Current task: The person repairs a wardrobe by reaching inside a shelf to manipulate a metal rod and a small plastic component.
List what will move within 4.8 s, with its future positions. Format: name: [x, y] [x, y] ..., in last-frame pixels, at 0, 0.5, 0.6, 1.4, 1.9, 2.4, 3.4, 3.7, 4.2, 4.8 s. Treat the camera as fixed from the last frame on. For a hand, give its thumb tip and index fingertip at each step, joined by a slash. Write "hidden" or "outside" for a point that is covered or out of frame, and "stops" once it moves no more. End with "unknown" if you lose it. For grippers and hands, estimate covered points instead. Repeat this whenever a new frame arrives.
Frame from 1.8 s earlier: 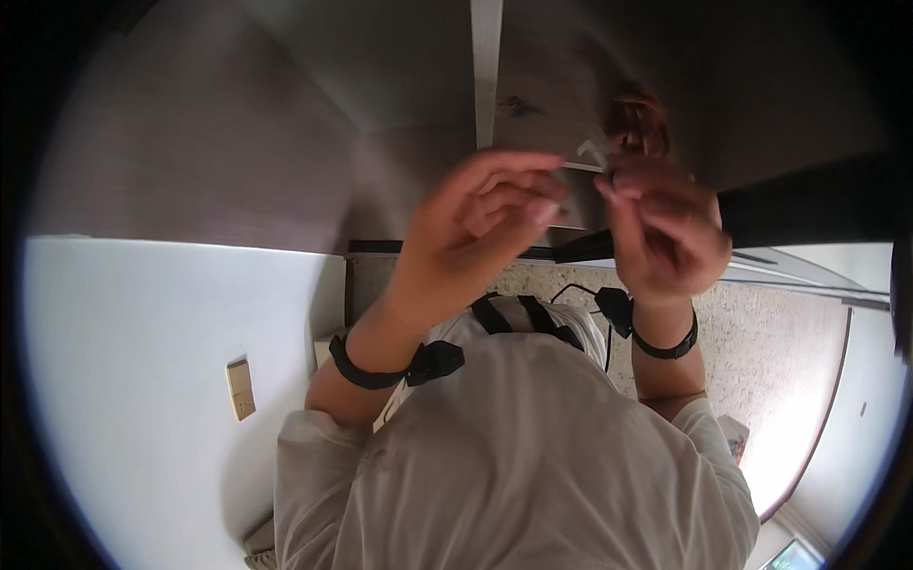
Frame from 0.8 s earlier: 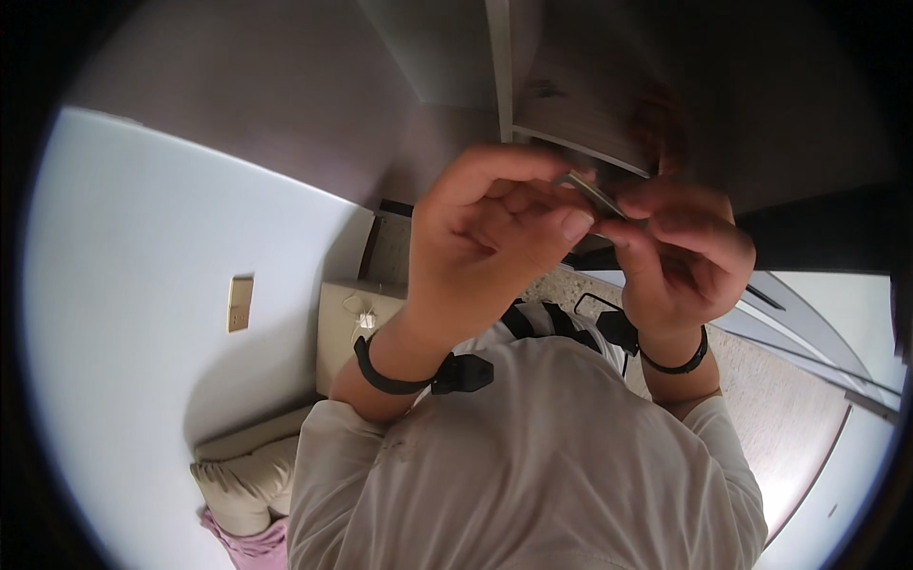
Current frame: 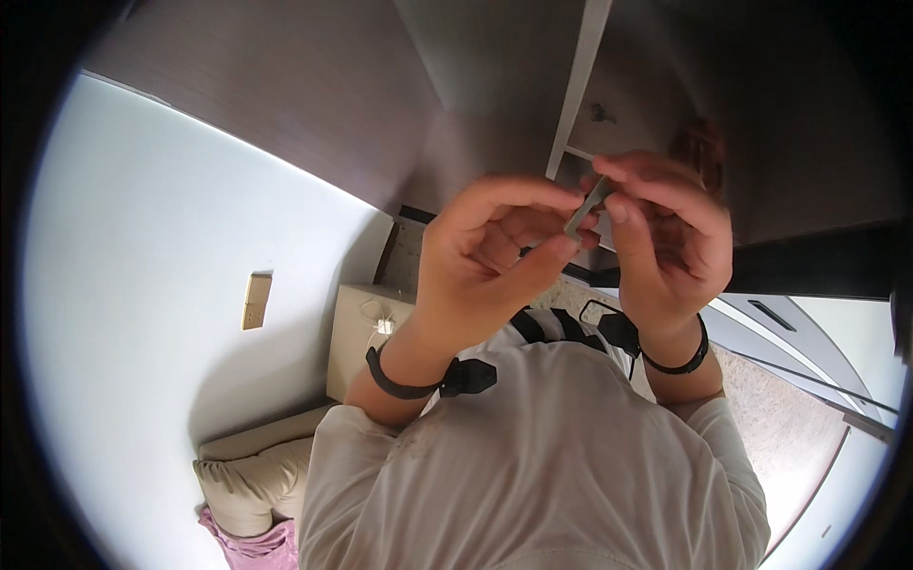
small L-shaped metal piece: [586, 209] [346, 157] [303, 149] [263, 43] outside outside outside outside outside outside
left hand: [563, 239]/[568, 193] [345, 190]/[337, 152] [306, 174]/[302, 152] [261, 44]/[264, 43] outside outside outside outside outside outside
right hand: [611, 205]/[634, 174] [370, 163]/[348, 126] [325, 158]/[304, 126] [298, 20]/[298, 13] outside outside outside outside outside outside

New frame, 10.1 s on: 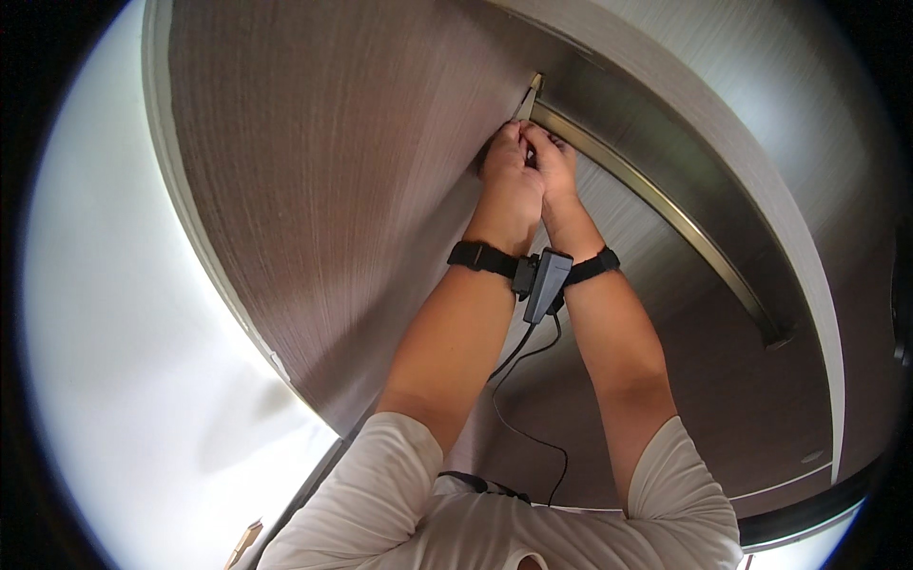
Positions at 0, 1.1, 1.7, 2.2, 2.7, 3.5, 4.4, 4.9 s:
left hand: [512, 117]/[518, 120] [505, 126]/[513, 124] [497, 141]/[506, 130] [500, 144]/[505, 135] [508, 156]/[507, 141] [449, 425]/[451, 424] [391, 507]/[394, 507] [367, 501]/[373, 501]
right hand: [529, 122]/[525, 124] [522, 125]/[521, 121] [521, 124]/[522, 123] [520, 126]/[523, 124] [519, 132]/[526, 126] [487, 237]/[482, 229] [434, 431]/[435, 426] [428, 382]/[425, 375]

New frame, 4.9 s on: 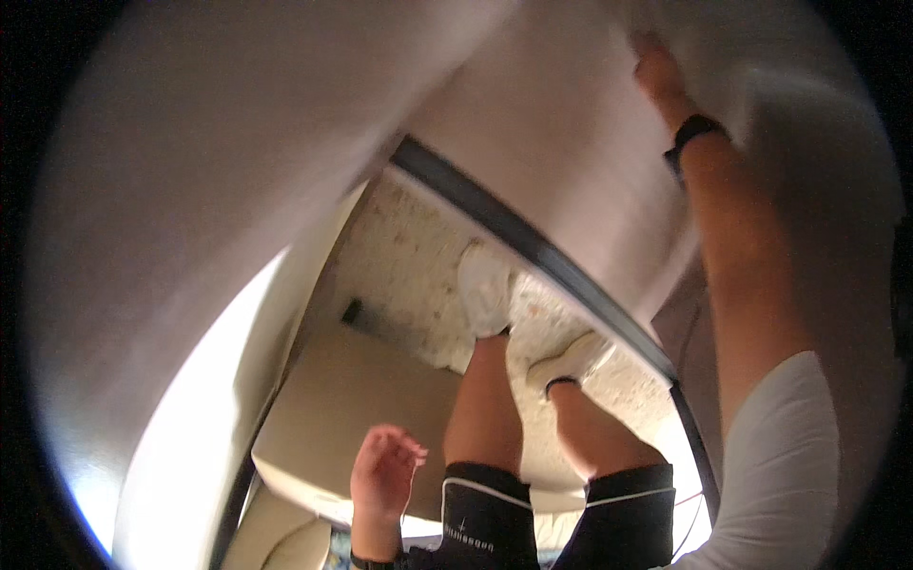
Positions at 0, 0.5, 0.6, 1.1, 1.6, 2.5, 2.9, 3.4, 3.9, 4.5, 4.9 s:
small L-shaped metal piece: hidden hidden hidden hidden hidden hidden hidden [473, 278] [479, 266] [487, 251] [492, 242]
left hand: [381, 438]/[397, 436] [399, 475]/[411, 466] [398, 501]/[404, 487] [377, 482]/[367, 461] [383, 491]/[373, 473] [387, 476]/[383, 472] [375, 489]/[367, 473] [369, 476]/[361, 468] [365, 482]/[356, 476] [374, 481]/[367, 477] [376, 483]/[367, 479]
right hand: [644, 54]/[641, 33] [610, 129]/[616, 123] [591, 168]/[599, 162] [518, 313]/[521, 303] [440, 209]/[439, 194] [434, 196]/[434, 189] [446, 249]/[448, 242] [478, 280]/[474, 272] [478, 280]/[471, 275] [464, 248]/[466, 233] [494, 248]/[498, 239]

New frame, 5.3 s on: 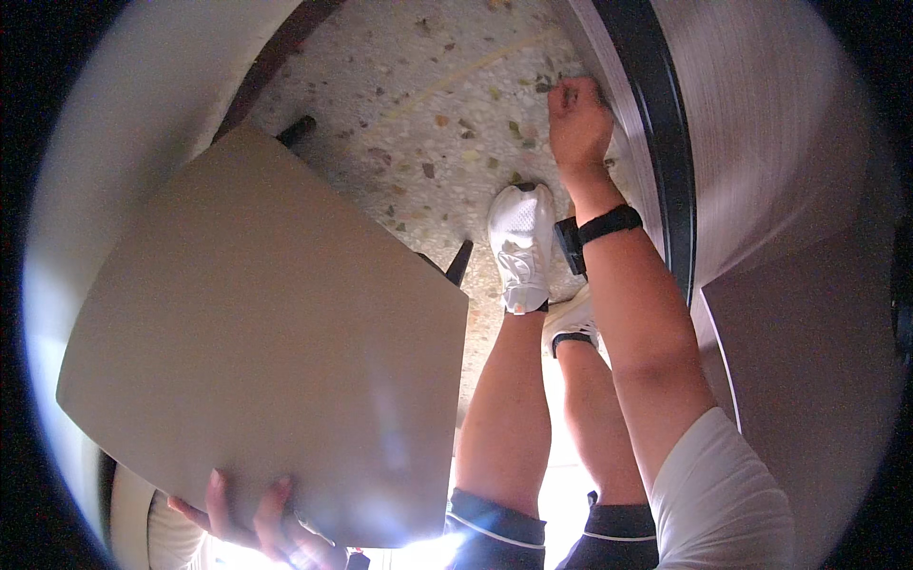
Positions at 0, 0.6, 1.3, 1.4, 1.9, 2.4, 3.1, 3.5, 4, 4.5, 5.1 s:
small L-shaped metal piece: hidden hidden hidden hidden hidden [679, 508] hidden hidden hidden outside hidden
left hand: [288, 521]/[267, 490] [286, 525]/[266, 485] [308, 527]/[293, 500] [315, 531]/[300, 504] [313, 524]/[296, 496] [301, 510]/[288, 480] [286, 518]/[253, 476] [210, 556]/[193, 541] [197, 542]/[188, 525] outside unknown
right hand: [557, 85]/[566, 86] [538, 148]/[544, 135] [503, 7]/outside [501, 8]/outside [502, 1]/outside [709, 529]/[688, 494] unknown

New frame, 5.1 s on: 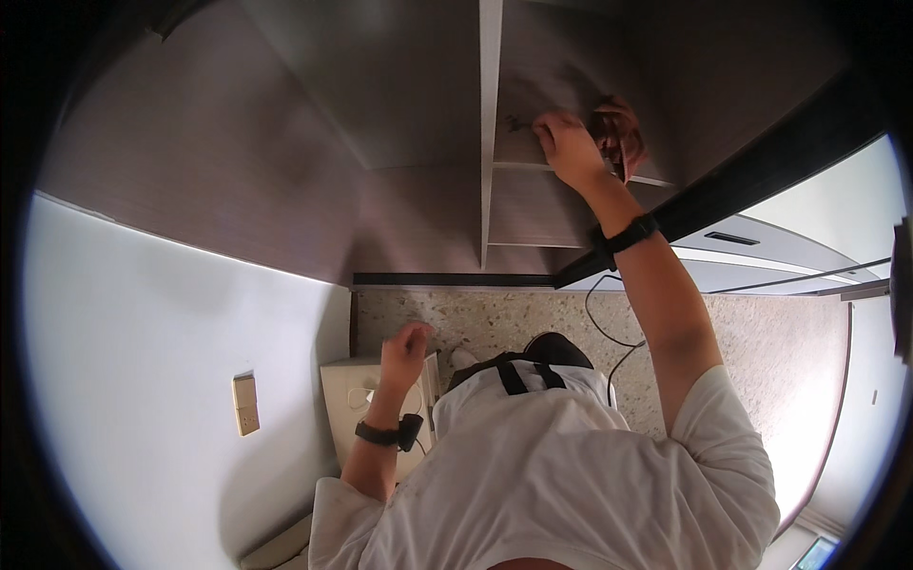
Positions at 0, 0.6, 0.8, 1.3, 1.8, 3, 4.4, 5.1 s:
small L-shaped metal piece: hidden hidden hidden [558, 151] [355, 160] [211, 116] [139, 142] [214, 82]
left hand: [424, 331]/[426, 326] [460, 274]/[464, 268] [485, 223]/[488, 216] [538, 165]/[530, 154] [322, 183]/[328, 166] [192, 137]/[191, 128] [133, 158]/[138, 144] [214, 90]/[221, 80]
right hand: [541, 130]/[539, 122] [528, 130]/[528, 124] [540, 124]/[536, 120] [575, 156]/[578, 135] [376, 166]/[371, 127] [230, 122]/[223, 105] [140, 131]/[135, 129] [221, 84]/[210, 71]

